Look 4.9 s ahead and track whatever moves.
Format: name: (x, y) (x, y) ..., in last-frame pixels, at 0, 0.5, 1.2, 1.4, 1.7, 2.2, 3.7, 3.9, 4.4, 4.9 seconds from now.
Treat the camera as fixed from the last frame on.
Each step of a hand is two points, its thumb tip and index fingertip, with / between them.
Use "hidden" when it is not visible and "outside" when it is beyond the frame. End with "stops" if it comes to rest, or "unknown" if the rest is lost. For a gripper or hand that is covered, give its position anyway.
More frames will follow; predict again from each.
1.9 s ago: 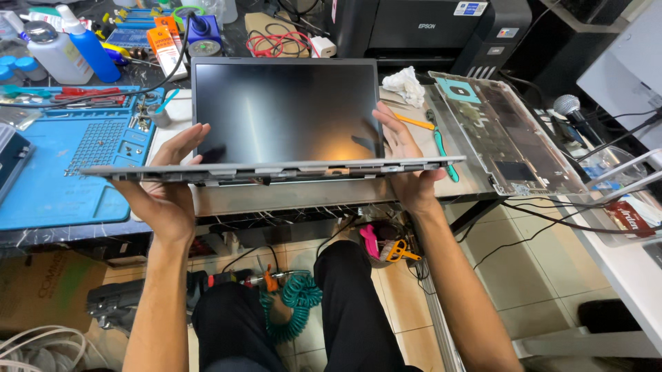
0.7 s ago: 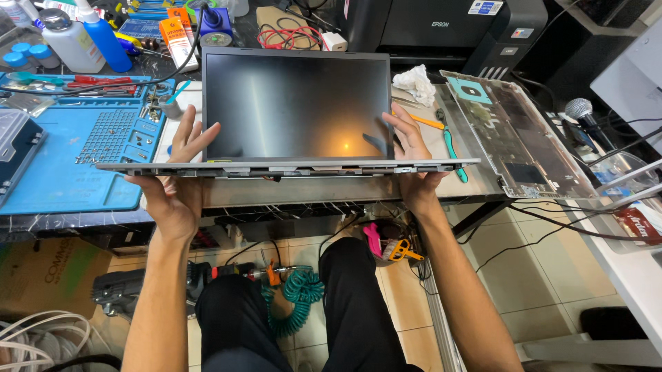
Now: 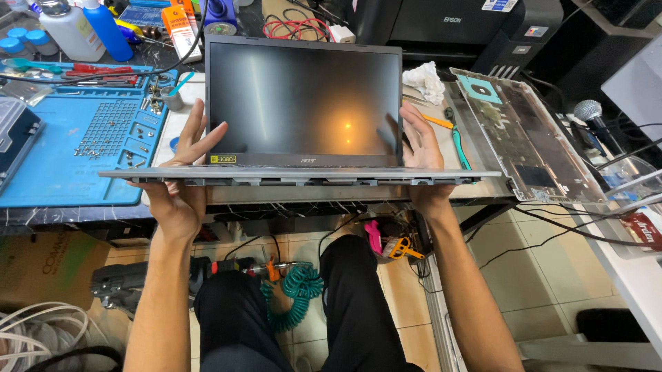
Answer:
silver Acer laptop: (302, 147) (303, 153) (307, 170) (306, 171) (306, 172) (305, 168) (299, 121) (299, 115) stops
left hand: (139, 183)/(221, 136) (188, 191)/(212, 133) (213, 200)/(202, 144) (219, 212)/(202, 153) (219, 206)/(204, 152) (195, 200)/(205, 148) (144, 112)/(153, 88) (147, 111)/(150, 96) (154, 110)/(154, 102) (154, 109)/(154, 100)
right hand: (455, 178)/(403, 118) (396, 163)/(425, 125) (402, 171)/(420, 138) (402, 172)/(419, 139) (403, 171)/(417, 140) (403, 170)/(413, 140) (460, 116)/(430, 103) (456, 111)/(422, 93) (453, 115)/(413, 91) (452, 114)/(407, 89)

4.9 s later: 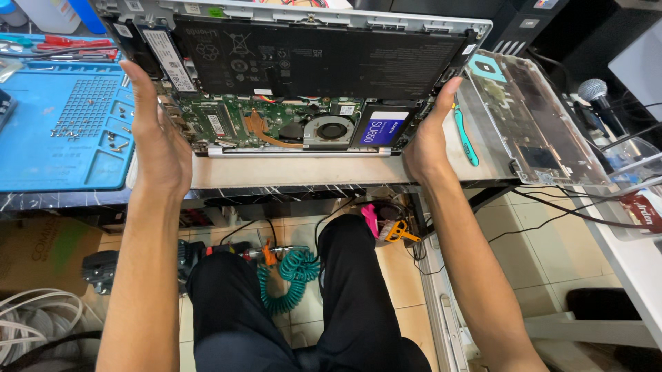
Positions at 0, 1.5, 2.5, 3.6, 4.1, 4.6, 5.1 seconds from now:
silver Acer laptop: (296, 85) (293, 82) (297, 121) (300, 135) (296, 118) (297, 108) (296, 100)
left hand: (130, 81)/(134, 73) (128, 74)/(140, 75) (118, 169)/(216, 129) (137, 190)/(212, 133) (117, 166)/(218, 141) (121, 132)/(142, 99) (126, 106)/(129, 92)
right hand: (459, 89)/(410, 63) (456, 84)/(421, 55) (470, 169)/(383, 122) (391, 164)/(389, 128) (473, 161)/(377, 127) (467, 120)/(427, 87) (470, 100)/(418, 73)

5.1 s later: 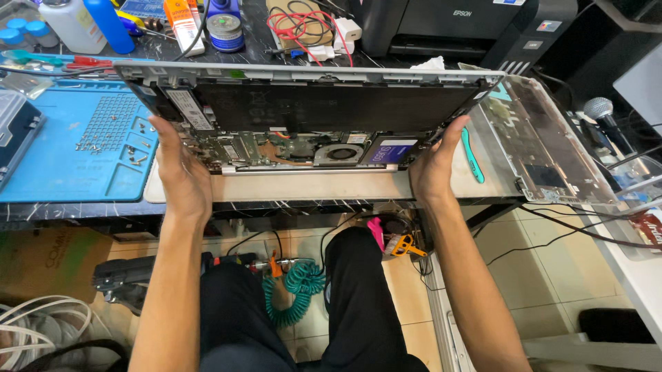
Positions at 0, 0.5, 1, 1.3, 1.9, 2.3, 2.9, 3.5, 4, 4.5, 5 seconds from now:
silver Acer laptop: (308, 119) (308, 115) (307, 112) (306, 110) (307, 110) (309, 112) (310, 121) (309, 122) (316, 131) (353, 169) (347, 163)
left hand: (151, 124)/(152, 110) (153, 122)/(155, 109) (154, 109)/(156, 93) (152, 109)/(156, 94) (153, 112)/(159, 93) (155, 117)/(161, 96) (154, 125)/(162, 101) (156, 132)/(157, 102) (149, 159)/(227, 122) (211, 178)/(220, 143) (184, 159)/(185, 120)
right hand: (474, 121)/(425, 93) (474, 119)/(420, 94) (472, 115)/(419, 93) (469, 113)/(422, 90) (471, 113)/(426, 91) (473, 116)/(424, 93) (478, 126)/(426, 97) (474, 130)/(418, 100) (463, 150)/(438, 115) (483, 184)/(459, 139) (450, 295)/(530, 122)

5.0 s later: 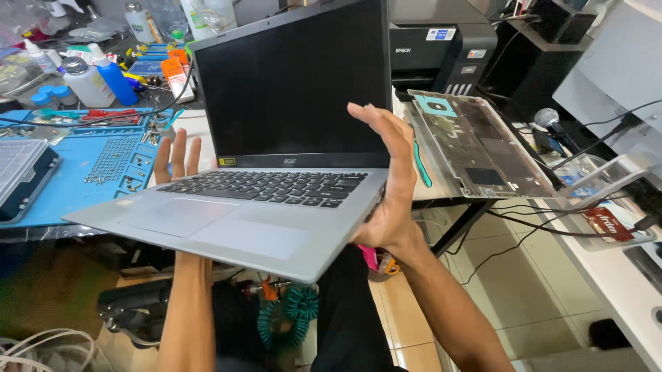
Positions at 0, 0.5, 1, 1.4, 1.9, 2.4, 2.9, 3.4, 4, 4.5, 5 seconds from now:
silver Acer laptop: (277, 163) (254, 177) (239, 185) (255, 174) (287, 158) (271, 159) (265, 139) (261, 134) (269, 145) (269, 145) (262, 144)
left hand: (162, 174)/(164, 145) (171, 179)/(174, 141) (172, 185)/(176, 144) (143, 176)/(153, 134) (107, 215)/(182, 140) (128, 173)/(156, 153) (125, 128)/(152, 137) (154, 119)/(161, 115) (187, 116)/(192, 130) (175, 126)/(178, 145) (184, 116)/(186, 131)
right hand: (323, 236)/(370, 116) (201, 276)/(397, 87) (159, 290)/(342, 125) (264, 273)/(382, 112) (413, 163)/(390, 127) (404, 152)/(390, 127) (383, 119)/(369, 117) (363, 113)/(343, 109) (359, 109)/(365, 98) (357, 108)/(352, 105) (356, 107)/(351, 103)

